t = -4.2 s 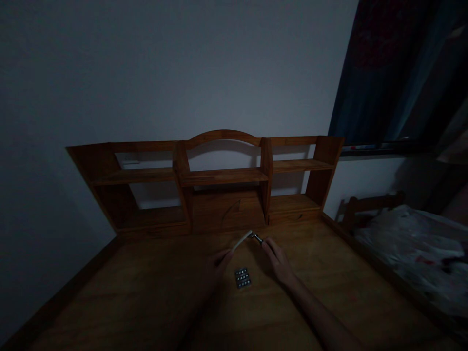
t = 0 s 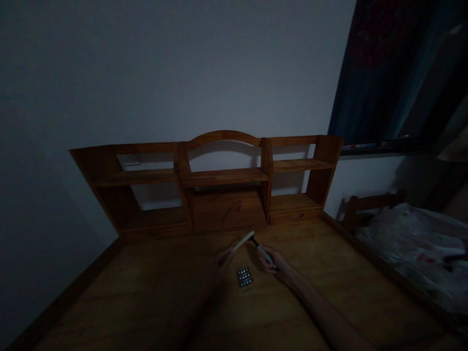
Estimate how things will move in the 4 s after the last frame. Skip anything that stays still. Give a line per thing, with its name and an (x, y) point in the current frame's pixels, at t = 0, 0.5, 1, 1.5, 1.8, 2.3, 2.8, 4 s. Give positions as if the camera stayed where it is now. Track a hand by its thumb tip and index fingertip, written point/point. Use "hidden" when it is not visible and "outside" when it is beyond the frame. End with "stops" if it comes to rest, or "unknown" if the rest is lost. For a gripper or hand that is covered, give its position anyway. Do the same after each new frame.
cream toothbrush: (239, 245) (236, 242) (238, 242) (240, 246) (240, 245) (225, 237) (231, 241) (237, 244)
left hand: (235, 252)/(238, 248) (232, 251)/(234, 245) (233, 250)/(234, 246) (233, 252)/(235, 247) (232, 252)/(235, 247) (222, 244)/(224, 243) (227, 248)/(229, 247) (231, 251)/(233, 251)

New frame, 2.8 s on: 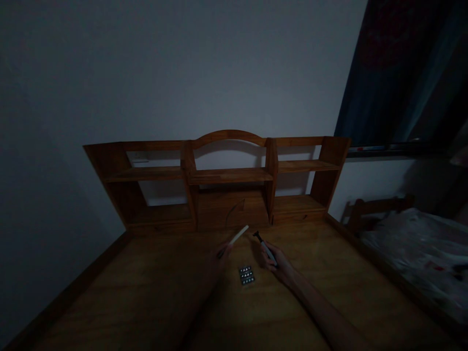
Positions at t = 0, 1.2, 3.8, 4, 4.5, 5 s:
black and silver razor: (266, 250) (259, 246) (261, 242) stops
left hand: (231, 246)/(232, 245) (234, 249)/(236, 249) (230, 248)/(234, 246) (234, 248)/(237, 249) (234, 248)/(236, 249) (234, 248)/(234, 255)

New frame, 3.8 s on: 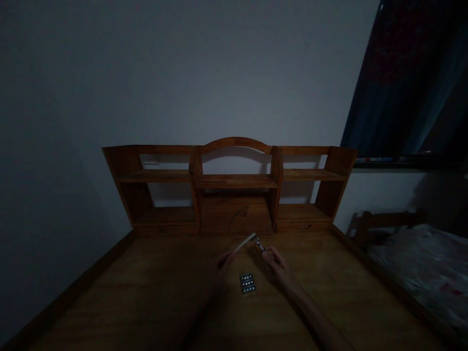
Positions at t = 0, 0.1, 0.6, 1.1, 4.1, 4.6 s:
black and silver razor: (264, 250) (262, 250) (265, 250) (266, 250) hidden (246, 266)

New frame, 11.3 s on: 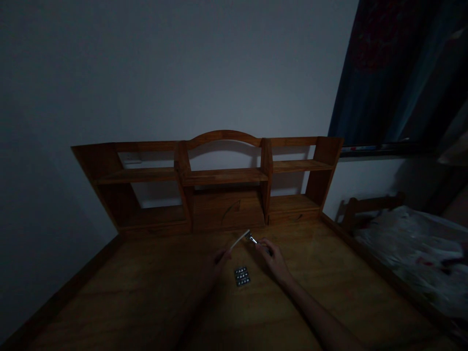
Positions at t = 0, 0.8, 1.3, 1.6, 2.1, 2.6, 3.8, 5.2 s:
right hand: (258, 246)/(256, 248) (258, 245)/(256, 247) (259, 244)/(258, 248) (263, 242)/(262, 250) (262, 243)/(260, 252) (260, 243)/(259, 253) (261, 242)/(263, 256) (259, 247)/(266, 262)

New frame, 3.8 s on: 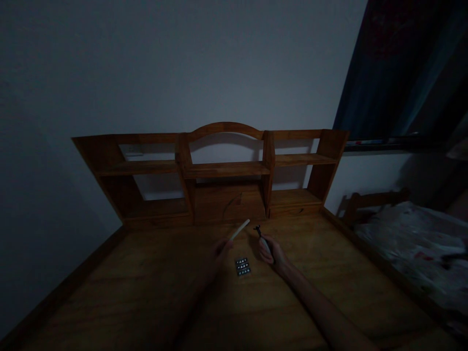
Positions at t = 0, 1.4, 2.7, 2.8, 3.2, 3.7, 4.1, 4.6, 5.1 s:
right hand: (263, 235)/(264, 249) (260, 240)/(267, 254) (262, 235)/(265, 251) (262, 234)/(264, 250) (258, 234)/(257, 248) (259, 237)/(254, 245) stops

